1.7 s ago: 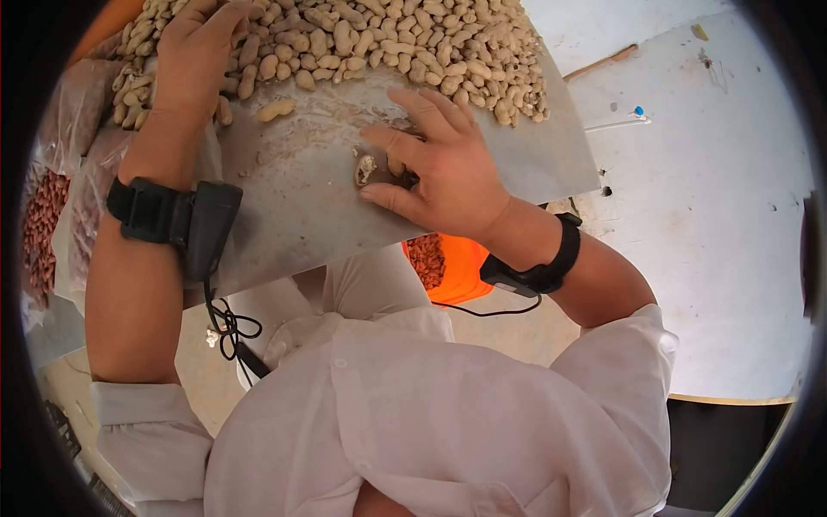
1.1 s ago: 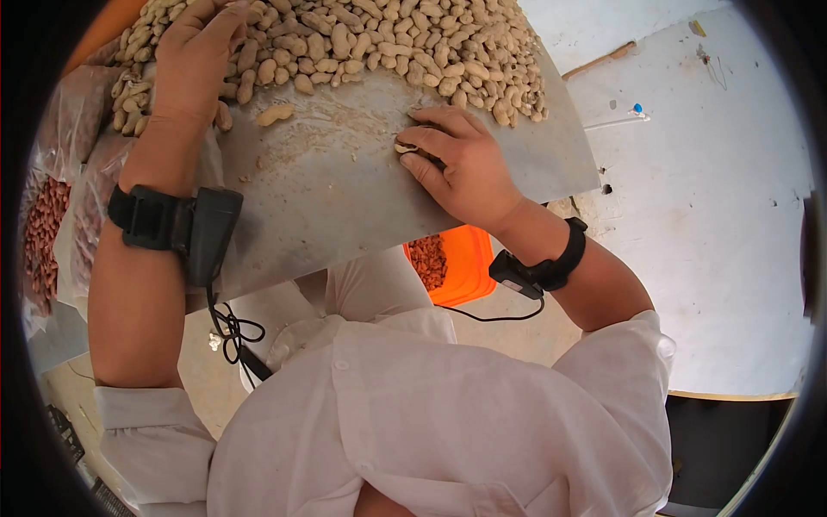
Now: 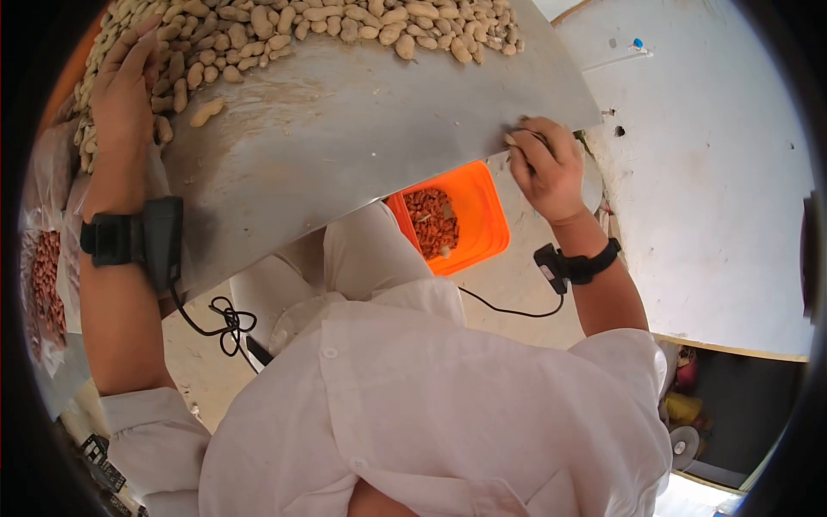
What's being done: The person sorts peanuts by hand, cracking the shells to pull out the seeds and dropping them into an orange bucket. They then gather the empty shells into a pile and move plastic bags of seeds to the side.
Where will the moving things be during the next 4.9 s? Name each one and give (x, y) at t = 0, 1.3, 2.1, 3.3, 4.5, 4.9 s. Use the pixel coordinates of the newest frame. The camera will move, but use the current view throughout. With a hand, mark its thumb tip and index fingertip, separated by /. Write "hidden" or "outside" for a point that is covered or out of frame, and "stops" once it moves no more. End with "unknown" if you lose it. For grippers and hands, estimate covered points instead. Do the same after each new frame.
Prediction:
peanut pod: hidden (375, 30) (177, 30) (226, 27) (222, 22) (209, 31)
left hand: (147, 36)/(158, 19) (154, 34)/(173, 23) (162, 31)/(174, 15) (216, 24)/(228, 25) (200, 30)/(225, 17) (195, 37)/(220, 24)
right hand: (518, 144)/(519, 135) (390, 43)/(371, 17) (184, 32)/(175, 27) (233, 30)/(236, 34) (228, 19)/(222, 28) (219, 37)/(216, 28)

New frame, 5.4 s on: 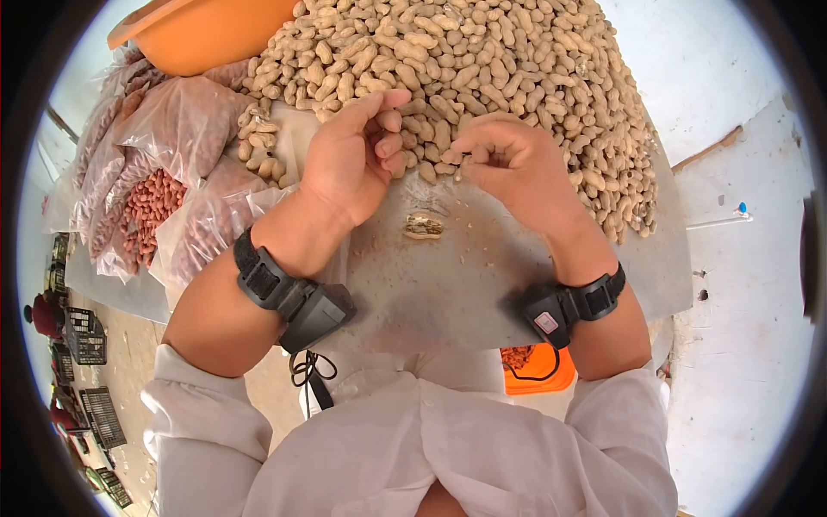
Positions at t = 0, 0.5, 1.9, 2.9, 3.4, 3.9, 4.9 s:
peanut pod: hidden (460, 143) (452, 128) (455, 127) (455, 118) (458, 121) (458, 129)
left hand: (378, 96)/(403, 98) (399, 106)/(420, 107) (444, 137)/(454, 128) (446, 130)/(450, 138) (440, 116)/(449, 133) (436, 121)/(448, 126) (433, 123)/(452, 114)
right hand: (473, 171)/(461, 156) (464, 153)/(461, 132) (462, 149)/(458, 134) (459, 154)/(457, 152) (464, 137)/(450, 133) (476, 131)/(458, 126) (476, 143)/(469, 129)

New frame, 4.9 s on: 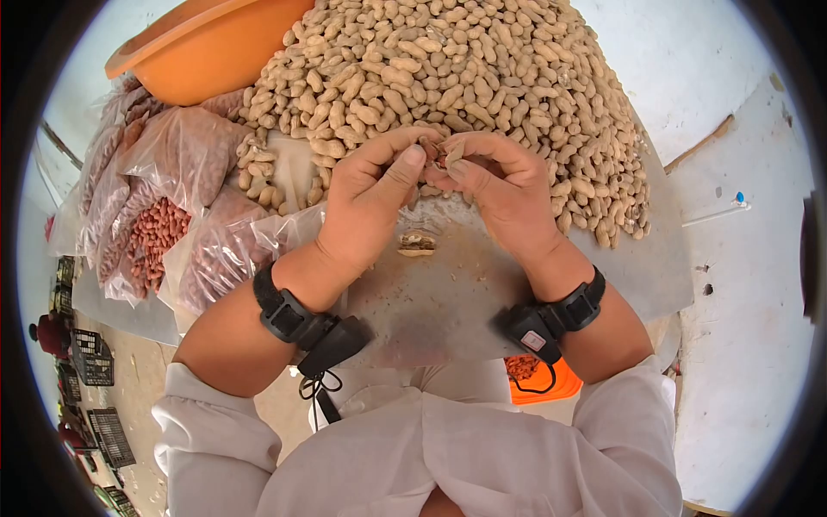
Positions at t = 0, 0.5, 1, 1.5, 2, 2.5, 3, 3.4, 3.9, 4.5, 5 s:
peanut pod: (439, 154) (421, 245) (439, 283) stops
peanut pod: hidden hidden hidden (446, 184) (449, 148) (433, 160) (435, 158) (428, 159) (439, 156) (430, 156) (412, 168)
left hand: (415, 150)/(434, 138) (354, 118)/(399, 128) (370, 122)/(406, 128) (429, 171)/(449, 183) (421, 148)/(425, 136) (453, 167)/(456, 141) (446, 176)/(452, 155) (444, 174)/(451, 169) (432, 152)/(450, 162) (411, 144)/(436, 139) (403, 150)/(422, 158)
right hand: (458, 165)/(452, 151) (440, 240)/(432, 231) (449, 190)/(446, 178) (448, 189)/(452, 176) (461, 152)/(452, 141) (442, 166)/(434, 162) (440, 169)/(433, 154) (438, 172)/(430, 163) (443, 168)/(436, 159) (450, 165)/(446, 146) (445, 181)/(439, 163)

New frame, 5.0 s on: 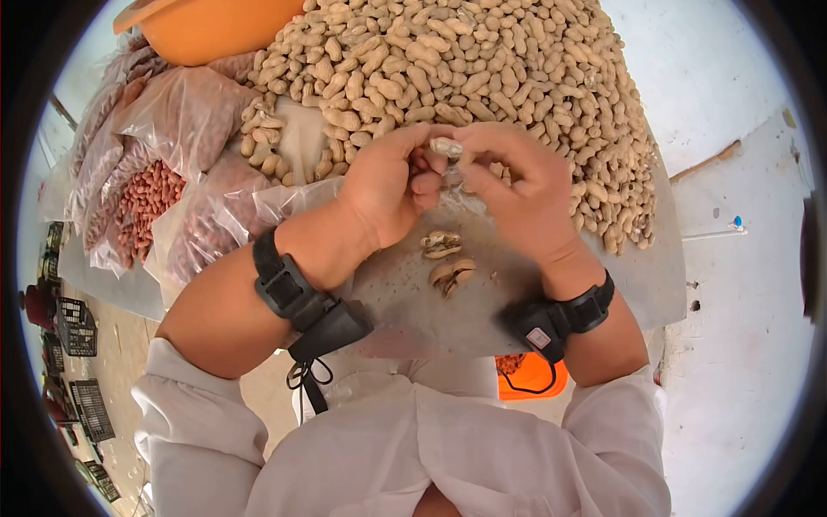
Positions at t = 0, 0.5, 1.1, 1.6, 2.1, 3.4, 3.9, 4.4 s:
peanut pod: (447, 149) (488, 239) stops
peanut pod: hidden hidden (488, 131) (464, 138) (465, 144) (469, 133) (471, 129) (472, 126)
left hand: (429, 129)/(447, 140) (398, 103)/(422, 103) (450, 141)/(461, 134) (460, 143)/(465, 132) (460, 150)/(461, 147) (462, 140)/(470, 136) (460, 135)/(469, 136) (463, 142)/(467, 137)
right hand: (472, 168)/(469, 147) (481, 188)/(478, 176) (504, 138)/(497, 126) (483, 148)/(475, 144) (466, 161)/(466, 159) (481, 145)/(482, 147) (482, 142)/(477, 147) (484, 148)/(477, 142)

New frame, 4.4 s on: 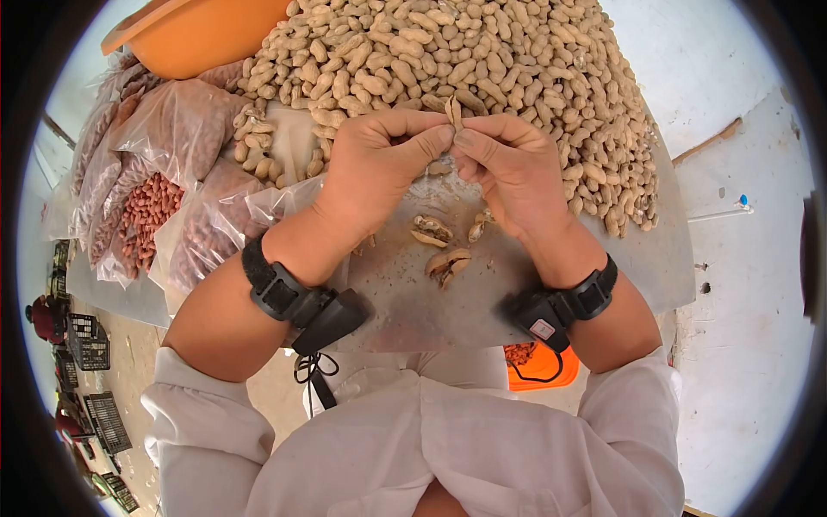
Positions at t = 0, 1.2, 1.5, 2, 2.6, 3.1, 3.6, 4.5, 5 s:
peanut pod: (454, 114) (446, 120) (445, 120) (447, 122) (435, 136) (433, 200) hidden hidden hidden
peanut pod: hidden hidden hidden hidden hidden hidden (499, 182) (459, 134) (451, 141)
left hand: (446, 130)/(451, 125) (441, 137)/(443, 141) (439, 133)/(444, 137) (439, 115)/(438, 140) (415, 122)/(423, 142) (379, 96)/(404, 107) (381, 95)/(406, 106) (455, 141)/(461, 131) (455, 149)/(454, 157)
right hand: (468, 134)/(460, 130) (460, 140)/(453, 141) (467, 131)/(453, 131) (461, 137)/(451, 137) (452, 152)/(448, 142) (454, 206)/(450, 196) (503, 170)/(505, 162) (467, 144)/(454, 120) (451, 156)/(444, 129)

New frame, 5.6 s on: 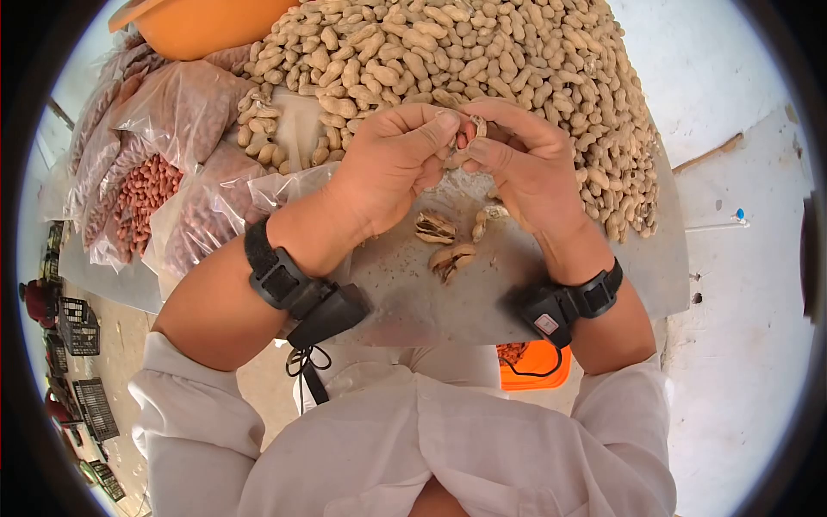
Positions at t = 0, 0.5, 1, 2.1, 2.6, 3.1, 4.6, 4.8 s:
peanut pod: (470, 132) (451, 145) (478, 141) (462, 212) stops
peanut pod: hidden hidden hidden (480, 137) (466, 129) (467, 135) (439, 194) (445, 210)
handful of red peanut seeds: (429, 150) (431, 158) hidden hidden (412, 136) (421, 143) hidden hidden
left hand: (449, 113)/(464, 137) (437, 132)/(445, 137) (456, 141)/(461, 156) (460, 143)/(468, 137) (460, 135)/(462, 121) (458, 141)/(458, 140) (407, 92)/(430, 102) (415, 96)/(431, 106)
right hand: (473, 147)/(466, 112) (464, 159)/(443, 133) (479, 156)/(469, 125) (494, 137)/(489, 127) (476, 140)/(468, 131) (477, 144)/(474, 142) (467, 189)/(459, 180) (505, 148)/(499, 139)

